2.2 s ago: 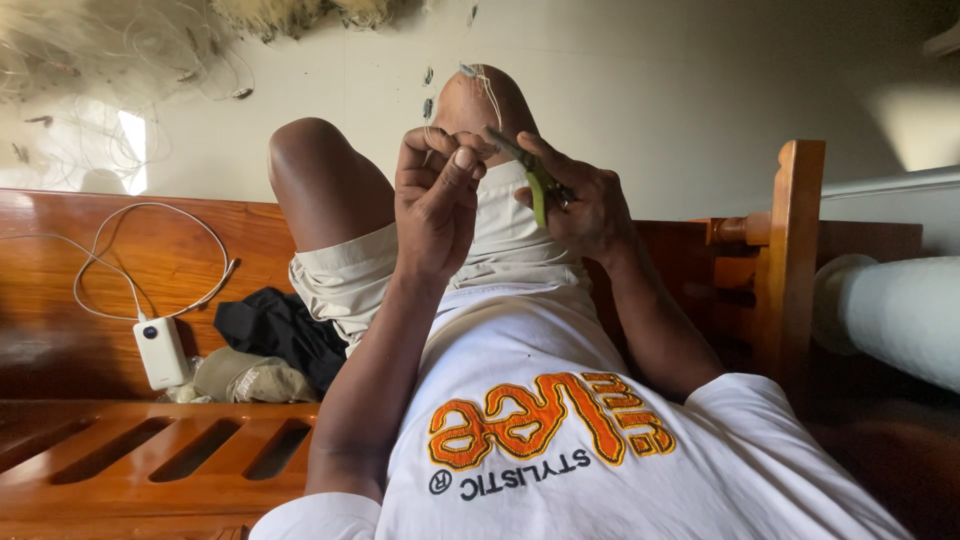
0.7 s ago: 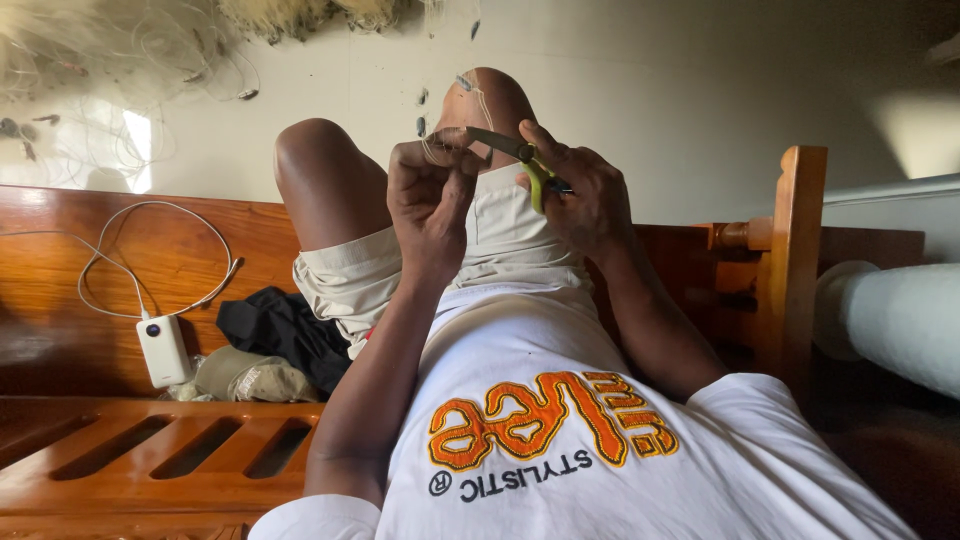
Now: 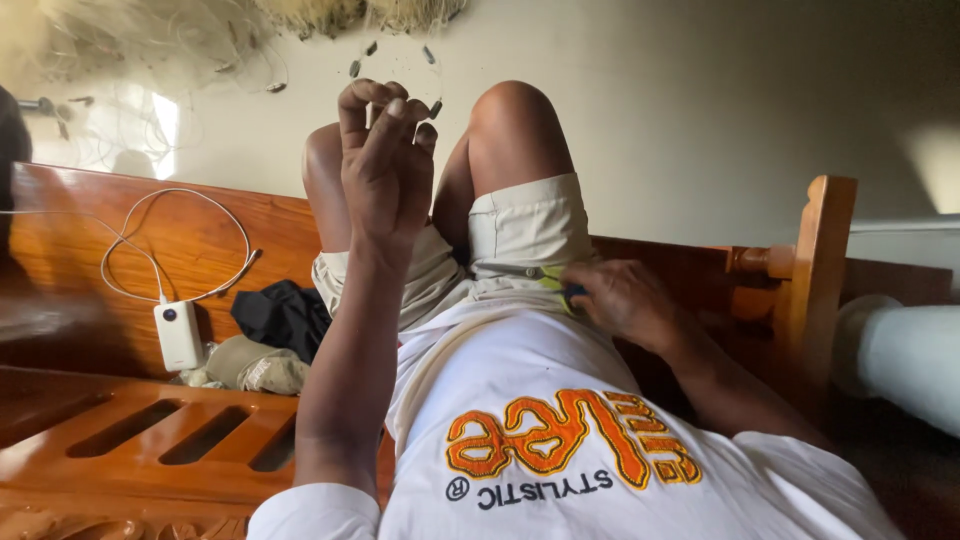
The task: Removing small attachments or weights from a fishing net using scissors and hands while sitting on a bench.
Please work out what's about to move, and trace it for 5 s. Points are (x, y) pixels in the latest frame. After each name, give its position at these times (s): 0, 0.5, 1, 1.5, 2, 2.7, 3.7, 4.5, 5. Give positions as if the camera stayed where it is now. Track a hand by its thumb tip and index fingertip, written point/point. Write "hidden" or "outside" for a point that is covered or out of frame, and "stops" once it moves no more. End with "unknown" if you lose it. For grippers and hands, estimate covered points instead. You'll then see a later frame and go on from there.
green-handled scissors: (546, 278) (557, 260) (543, 258) stops
blue netting needle: hidden (581, 273) (596, 120) (504, 109) (622, 94) (697, 98) (748, 100) (522, 153) (512, 150)
fishing net with small weights: (396, 78) (435, 54) (419, 66) (442, 88) (418, 109) (423, 127) (410, 127) (411, 131) (392, 127)
left hand: (404, 106)/(378, 100) (417, 88)/(422, 88) (402, 106)/(408, 102) (496, 159)/(446, 139) (478, 162)/(431, 154) (470, 168)/(448, 162) (453, 180)/(421, 177) (428, 172)/(415, 185) (412, 161)/(389, 179)
right hand: (577, 304)/(562, 279) (586, 272)/(571, 261) (595, 130)/(561, 155) (525, 82)/(492, 70) (648, 77)/(606, 74) (732, 74)/(686, 78) (787, 74)/(738, 83) (471, 163)/(475, 159) (462, 160)/(464, 163)

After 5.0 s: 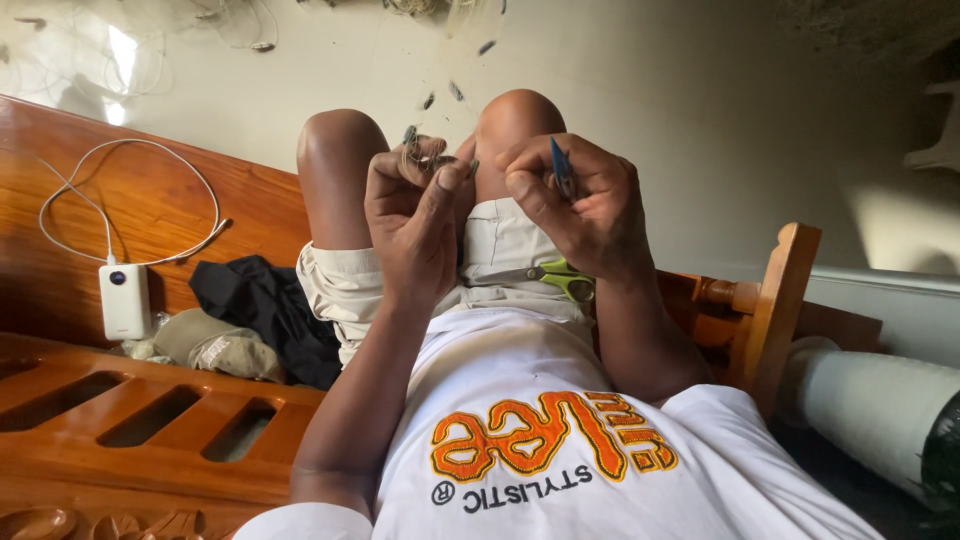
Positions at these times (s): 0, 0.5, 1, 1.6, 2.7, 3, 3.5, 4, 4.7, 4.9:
blue netting needle: (562, 171) (561, 170) (556, 164) (551, 160) (491, 165) (480, 164) (505, 156) (527, 149) (558, 212) (527, 224)
fishing net with small weights: (437, 126) (435, 125) (428, 125) (429, 131) (445, 127) (459, 118) (456, 104) (466, 113) stops
left hand: (452, 165)/(423, 180) (456, 168)/(425, 181) (463, 172)/(425, 182) (461, 183)/(423, 193) (476, 174)/(432, 186) (496, 173)/(450, 182) (482, 147)/(445, 157) (486, 157)/(447, 164) stops
right hand: (509, 172)/(510, 176) (505, 185)/(507, 187) (500, 174)/(502, 183) (494, 174)/(496, 183) (511, 154)/(507, 149) (495, 170)/(473, 128) (510, 252)/(512, 269) (535, 154)/(551, 110) (539, 223)/(518, 231) (510, 232)/(504, 258)

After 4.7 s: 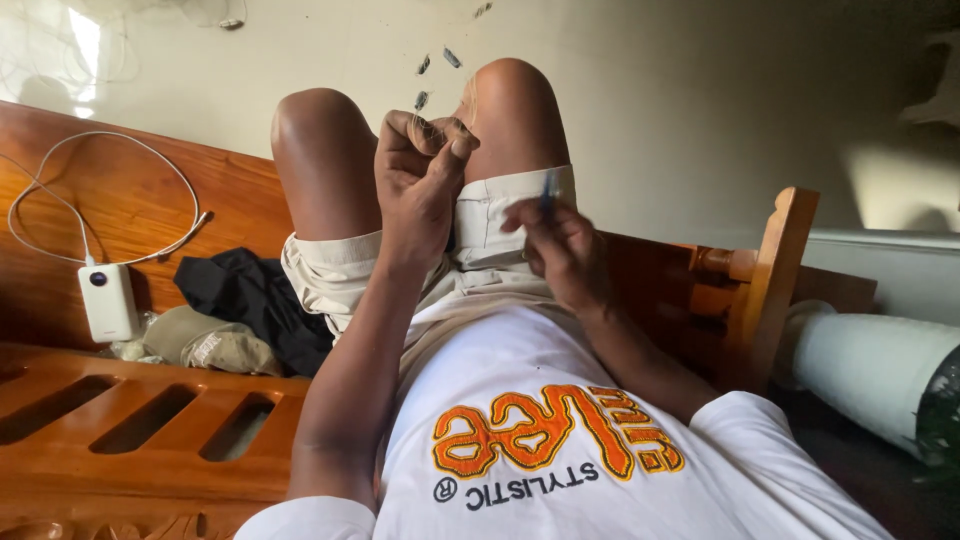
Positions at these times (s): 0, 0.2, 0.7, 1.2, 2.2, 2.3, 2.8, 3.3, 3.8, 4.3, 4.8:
blue netting needle: (547, 195) (516, 208) (511, 207) (551, 280) (477, 142) (476, 146) (440, 167) (736, 108) (651, 186) (579, 306) (603, 324)
fishing net with small weights: (442, 93) (446, 97) (447, 105) (435, 103) (426, 109) (428, 111) (437, 109) (420, 105) (424, 101) (428, 107) (407, 129)
left hand: (466, 141)/(428, 149) (467, 147)/(427, 152) (468, 150)/(433, 161) (456, 166)/(419, 164) (425, 148)/(410, 169) (426, 150)/(413, 172) (444, 156)/(426, 178) (404, 150)/(406, 163) (430, 140)/(409, 154) (436, 145)/(407, 165) (447, 207)/(387, 190)
right hand: (527, 208)/(506, 216) (498, 217)/(494, 245) (494, 215)/(501, 237) (519, 279)/(507, 265) (492, 133)/(495, 132) (491, 135)/(491, 136) (448, 166)/(439, 135) (688, 119)/(660, 138) (621, 184)/(616, 185) (534, 307)/(528, 311) (565, 343)/(551, 334)

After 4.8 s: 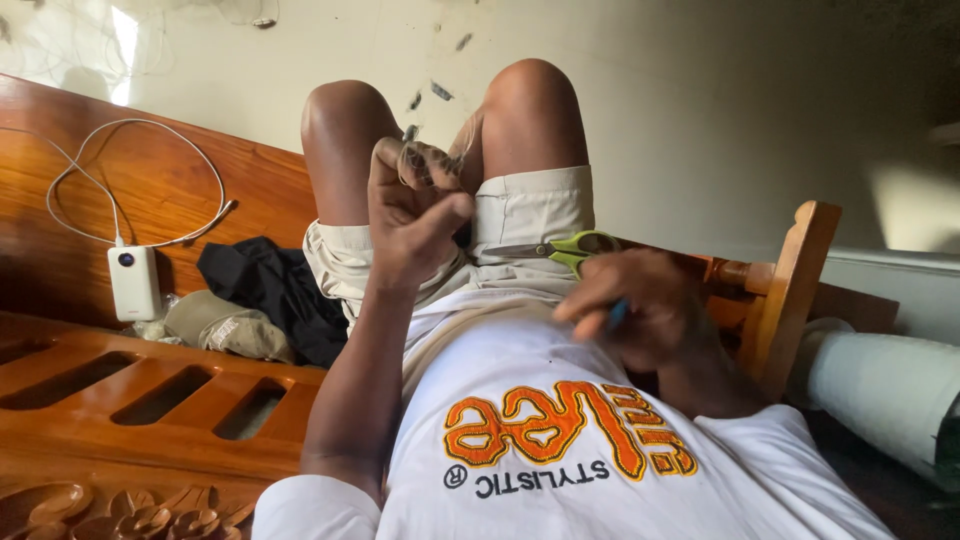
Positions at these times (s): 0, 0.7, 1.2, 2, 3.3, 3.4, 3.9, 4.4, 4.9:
blue netting needle: (617, 314) (480, 166) (490, 147) (781, 82) (526, 282) (532, 279) (564, 238) (573, 219) (511, 119)
fishing net with small weights: (434, 120) (438, 126) (451, 104) (431, 84) (463, 101) (481, 95) (488, 92) (456, 76) (450, 91)
left hand: (468, 197)/(411, 179) (420, 163)/(418, 188) (430, 137)/(428, 166) (414, 124)/(419, 146) (459, 132)/(443, 138) (477, 136)/(470, 128) (467, 130)/(472, 137) (468, 132)/(444, 125) (467, 146)/(433, 153)
right hand: (579, 329)/(565, 323) (497, 148)/(494, 135) (498, 124)/(506, 133) (755, 107)/(719, 86) (496, 286)/(483, 282) (505, 284)/(491, 280) (543, 242)/(534, 241) (549, 225)/(539, 221) (520, 118)/(524, 111)

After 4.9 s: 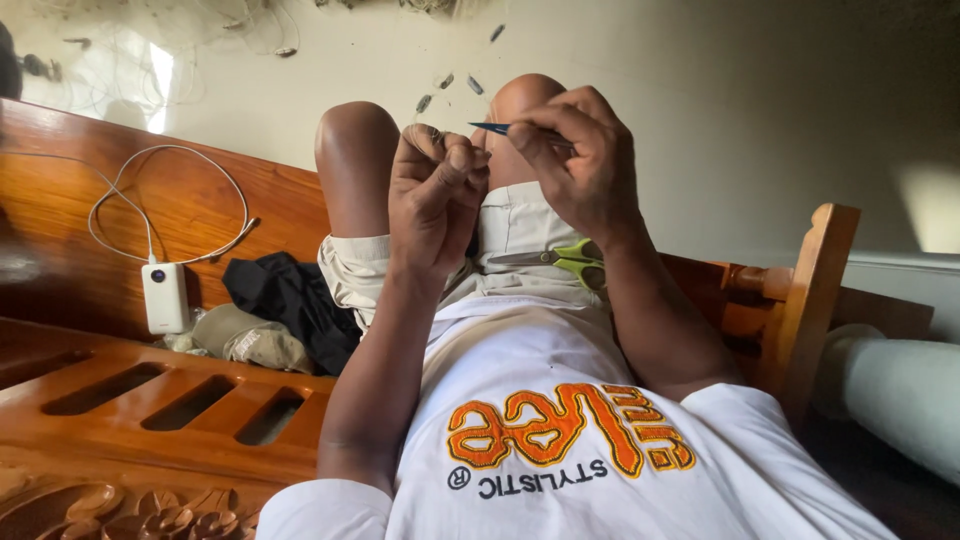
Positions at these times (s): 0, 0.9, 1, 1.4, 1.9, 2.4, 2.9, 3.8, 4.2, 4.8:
blue netting needle: (507, 131) (492, 139) (493, 140) (815, 152) (535, 178) (499, 160) (503, 252) (553, 232) (537, 258) (528, 289)
fishing net with small weights: (449, 106) (453, 115) (454, 114) (450, 92) (449, 90) (470, 104) (473, 112) (454, 117) (463, 124) (474, 143)
left hand: (465, 157)/(435, 165) (483, 174)/(447, 174) (495, 171)/(458, 174) (462, 145)/(433, 150) (498, 159)/(440, 148) (494, 168)/(454, 152) (484, 163)/(460, 165) (469, 167)/(450, 167) (475, 176)/(453, 176) (490, 198)/(465, 192)
right hand: (515, 129)/(520, 123) (505, 139)/(515, 111) (491, 161)/(491, 94) (884, 166)/(901, 145) (548, 185)/(539, 193) (514, 157)/(500, 145) (505, 239)/(487, 230) (529, 232)/(519, 226) (517, 253)/(505, 251) (505, 285)/(497, 281)

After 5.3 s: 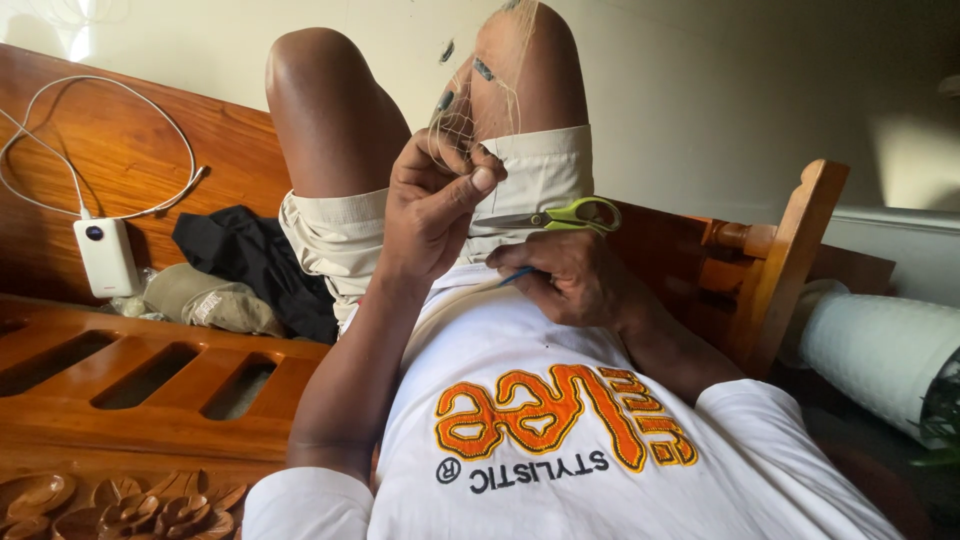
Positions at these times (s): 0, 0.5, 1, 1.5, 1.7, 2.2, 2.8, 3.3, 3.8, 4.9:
blue netting needle: (518, 274) (584, 244) (602, 293) (509, 297) (563, 105) (519, 89) (488, 111) (638, 31) (553, 99) (548, 235)
fishing net with small weights: (471, 99) (459, 81) (451, 59) (475, 58) (456, 43) (470, 57) (468, 56) (437, 39) (442, 46) (449, 41)
left hand: (493, 178)/(464, 167) (485, 154)/(447, 149) (505, 141)/(459, 148) (525, 128)/(493, 142) (479, 109)/(444, 117) (486, 120)/(456, 127) (500, 121)/(466, 122) (470, 104)/(436, 122) (467, 101)/(429, 130) (465, 112)/(430, 110)
right hand: (501, 268)/(487, 267) (546, 239)/(533, 233) (561, 277)/(535, 256) (482, 333)/(478, 269) (598, 75)/(562, 65) (538, 72)/(543, 81) (486, 119)/(479, 92) (629, 66)/(631, 27) (534, 119)/(562, 126) (520, 232)/(520, 238)

